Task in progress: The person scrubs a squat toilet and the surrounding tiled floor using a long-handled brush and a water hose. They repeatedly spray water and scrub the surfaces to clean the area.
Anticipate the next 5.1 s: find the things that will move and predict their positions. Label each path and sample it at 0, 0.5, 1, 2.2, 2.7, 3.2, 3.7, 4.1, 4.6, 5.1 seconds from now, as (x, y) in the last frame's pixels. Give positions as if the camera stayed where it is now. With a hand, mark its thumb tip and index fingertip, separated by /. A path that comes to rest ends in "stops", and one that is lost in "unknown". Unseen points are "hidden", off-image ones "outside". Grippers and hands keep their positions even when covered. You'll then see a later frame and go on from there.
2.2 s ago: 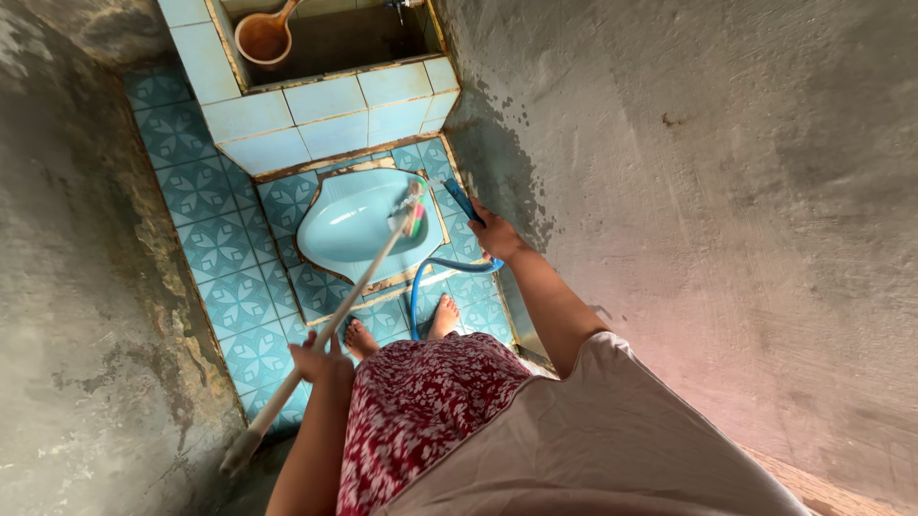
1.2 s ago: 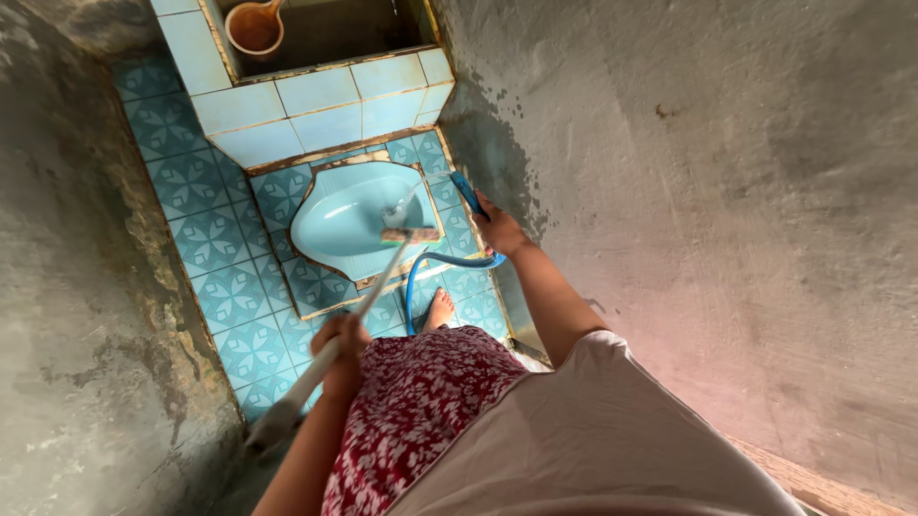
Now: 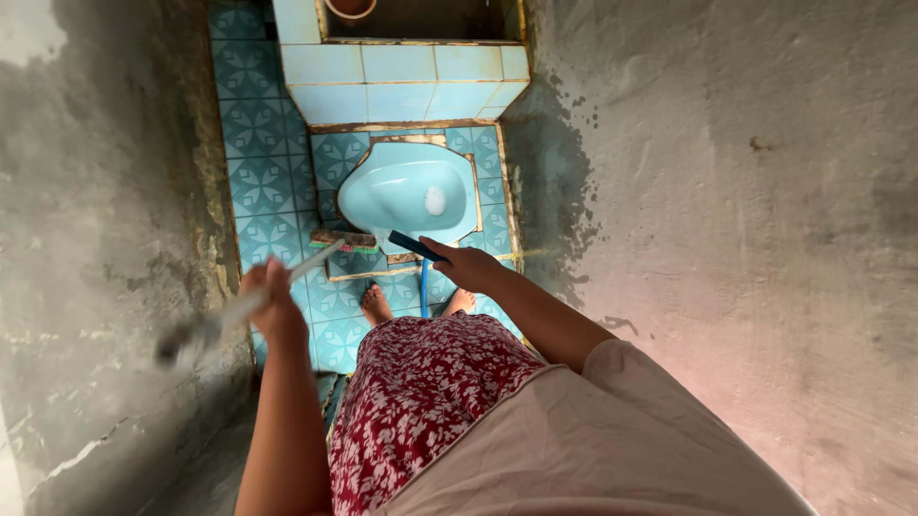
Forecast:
long-handled scrub brush: (280, 284) (288, 295) (337, 280) (343, 271) (429, 289) (546, 293) (510, 319) (466, 378) (411, 403) (327, 313)
blue water hose: (426, 254) (422, 262) (452, 268) (510, 351) (529, 349) (626, 362) (594, 344) (566, 340) (511, 353) (437, 327)
left hand: (275, 260)/(282, 280) (308, 265)/(309, 287) (361, 249)/(346, 274) (377, 253)/(359, 274) (470, 272)/(457, 288) (582, 283)/(568, 280) (543, 303)/(532, 309) (494, 352)/(488, 362) (433, 369)/(425, 379) (363, 298)/(353, 299)
right hand: (435, 267)/(423, 239) (438, 278)/(427, 253) (479, 298)/(481, 268) (569, 371)/(589, 347) (556, 373)/(565, 342) (634, 393)/(633, 344) (614, 371)/(602, 331) (586, 363)/(570, 327) (526, 370)/(503, 336) (446, 341)/(421, 303)

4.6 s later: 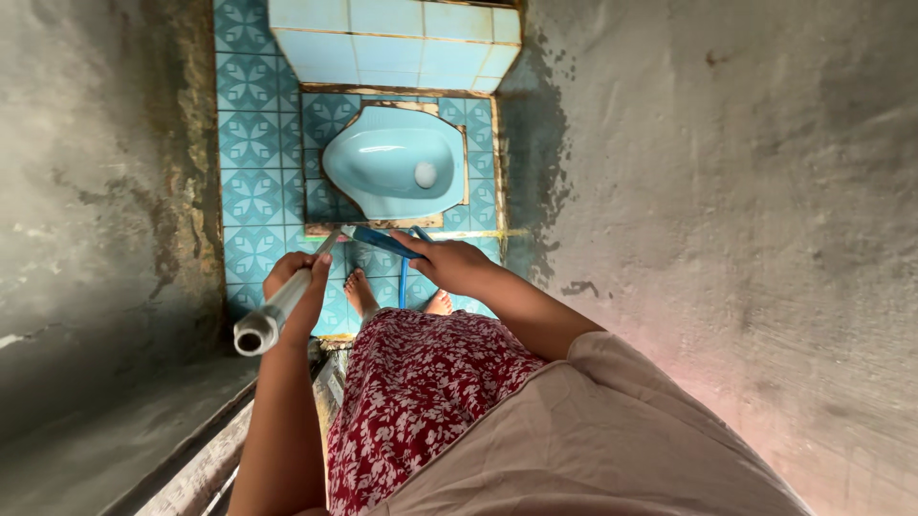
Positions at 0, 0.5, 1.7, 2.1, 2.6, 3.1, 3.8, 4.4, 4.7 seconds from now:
long-handled scrub brush: (297, 285) (231, 197) (231, 88) (266, 110) (379, 130) (373, 208) (316, 221) (185, 241) (210, 249)
blue water hose: (400, 248) (316, 201) (320, 142) (375, 149) (435, 190) (465, 239) (461, 244) (403, 246) (386, 224)
left hand: (323, 257)/(316, 267) (267, 188)/(260, 190) (242, 92)/(237, 96) (259, 117)/(266, 123) (373, 143)/(368, 152) (366, 212)/(368, 210) (308, 234)/(290, 221) (144, 222)/(163, 247) (176, 253)/(198, 264)
right hand: (413, 265)/(395, 232) (323, 216)/(302, 177) (302, 78)/(308, 45) (389, 82)/(401, 56) (467, 142)/(487, 121) (506, 216)/(523, 193) (477, 250)/(485, 221) (424, 243)/(423, 210) (396, 240)/(390, 207)

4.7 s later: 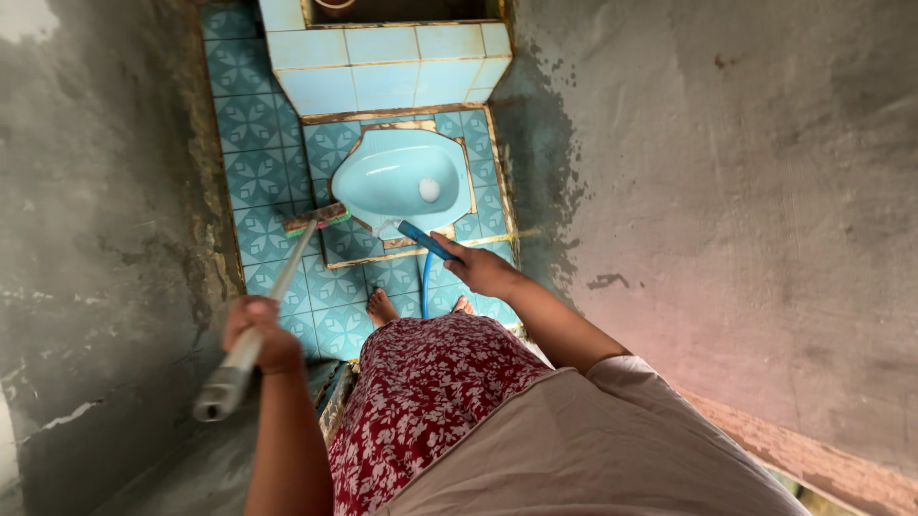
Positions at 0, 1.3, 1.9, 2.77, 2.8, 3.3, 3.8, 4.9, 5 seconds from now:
long-handled scrub brush: (275, 297) (294, 333) (299, 403) (223, 364) (224, 358) (160, 293) (215, 209) (207, 182) (204, 180)
blue water hose: (432, 248) (367, 250) (369, 294) (278, 322) (274, 320) (248, 256) (230, 223) (286, 238) (289, 241)
left hand: (248, 306)/(264, 312) (296, 333)/(307, 354) (301, 421)/(323, 433) (223, 331)/(226, 339) (223, 327)/(226, 334) (171, 260)/(178, 265) (238, 238)/(250, 231) (255, 207)/(267, 205) (240, 208)/(245, 199)
right hand: (444, 262)/(433, 231) (382, 262)/(362, 232) (382, 305)/(357, 282) (307, 330)/(263, 308) (302, 329)/(259, 306) (270, 272)/(238, 238) (245, 238)/(228, 204) (294, 248)/(294, 252) (298, 252)/(295, 255)

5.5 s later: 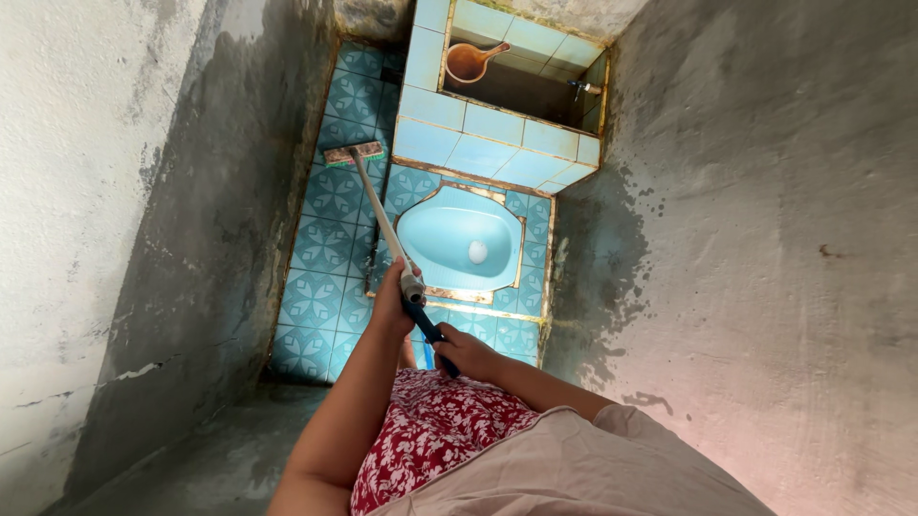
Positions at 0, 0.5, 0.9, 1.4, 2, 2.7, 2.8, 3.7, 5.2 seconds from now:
long-handled scrub brush: (386, 226) (378, 222) (383, 223) (381, 223) (393, 225) (371, 181) (372, 188) (468, 258) (519, 274)
blue water hose: (427, 330) (415, 312) (420, 336) (417, 348) (404, 306) (389, 291) (388, 286) (424, 284) (487, 293)
left hand: (398, 256)/(414, 264) (390, 254)/(402, 262) (400, 261)/(408, 260) (384, 218)/(388, 223) (389, 260)/(381, 268) (381, 239)/(376, 253) (382, 239)/(377, 253) (426, 240)/(416, 251) (513, 248)/(494, 256)
right hand: (436, 345)/(429, 340) (415, 320)/(411, 319) (406, 256)/(400, 255) (403, 304)/(408, 266) (422, 285)/(424, 261) (392, 218)/(387, 240) (397, 242)/(392, 229) (518, 347)/(516, 322) (528, 319)/(526, 303)

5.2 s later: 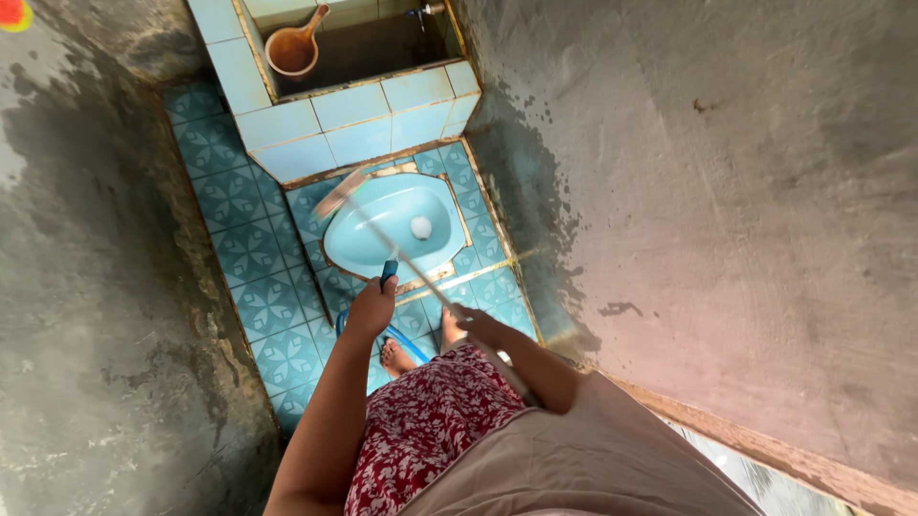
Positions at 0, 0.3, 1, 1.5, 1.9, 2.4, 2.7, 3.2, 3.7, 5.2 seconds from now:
long-handled scrub brush: (427, 282) (499, 290) (500, 309) (523, 378) (469, 290) (492, 297) (396, 281) (491, 281) (468, 273) (481, 255)
blue water hose: (392, 333) (358, 315) (371, 316) (370, 299) (326, 320) (329, 312) (325, 315) (330, 310) (336, 309) (359, 270)
left hand: (393, 278)/(385, 288) (418, 288)/(406, 298) (457, 297)/(442, 301) (442, 304)/(428, 308) (388, 300)/(376, 309) (381, 296)/(371, 306) (379, 294)/(370, 305) (383, 293)/(373, 303) (397, 282)/(388, 292) (426, 245)/(417, 250)
right hand: (454, 323)/(450, 304) (504, 324)/(511, 306) (521, 388)/(526, 373) (562, 480)/(566, 457) (510, 363)/(513, 344) (513, 351)/(516, 334) (458, 338)/(455, 319) (515, 339)/(516, 327) (490, 335)/(495, 310) (547, 341)/(544, 319)

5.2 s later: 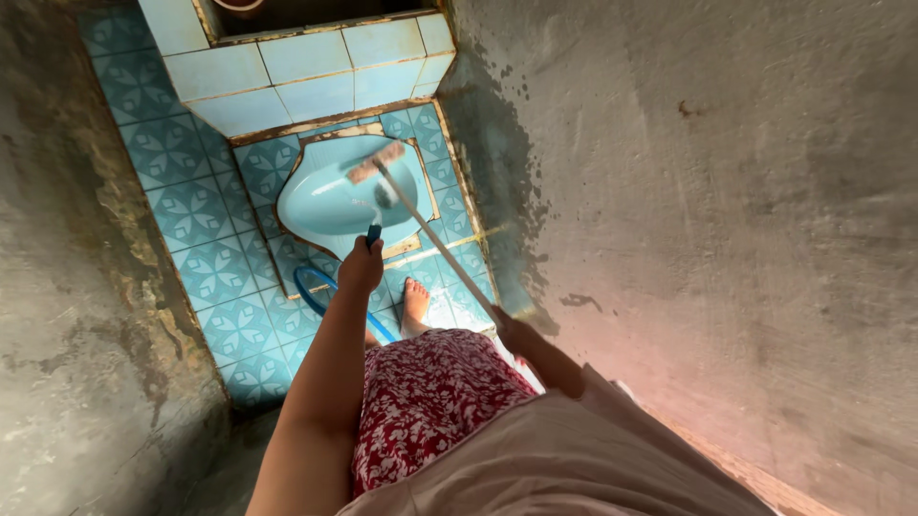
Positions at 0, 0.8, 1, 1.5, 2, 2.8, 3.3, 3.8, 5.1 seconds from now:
long-handled scrub brush: (440, 247) (426, 300) (415, 276) (419, 283) (414, 301) (443, 266) (423, 247) (386, 248) (403, 243)
blue water hose: (306, 269) (280, 299) (276, 301) (273, 310) (292, 297) (295, 294) (293, 289) (268, 312) (269, 309)
left hand: (378, 241)/(370, 244) (324, 273)/(309, 250) (326, 277)/(316, 256) (320, 282)/(309, 268) (350, 272)/(343, 261) (358, 260)/(349, 246) (341, 252)/(333, 240) (308, 271)/(294, 262) (338, 272)/(329, 263)
right hand: (507, 336)/(505, 313) (477, 354)/(469, 336) (451, 322)/(446, 305) (453, 326)/(447, 309) (445, 347)/(441, 324) (513, 358)/(507, 329) (472, 328)/(470, 296) (445, 316)/(436, 285) (422, 272)/(415, 246)

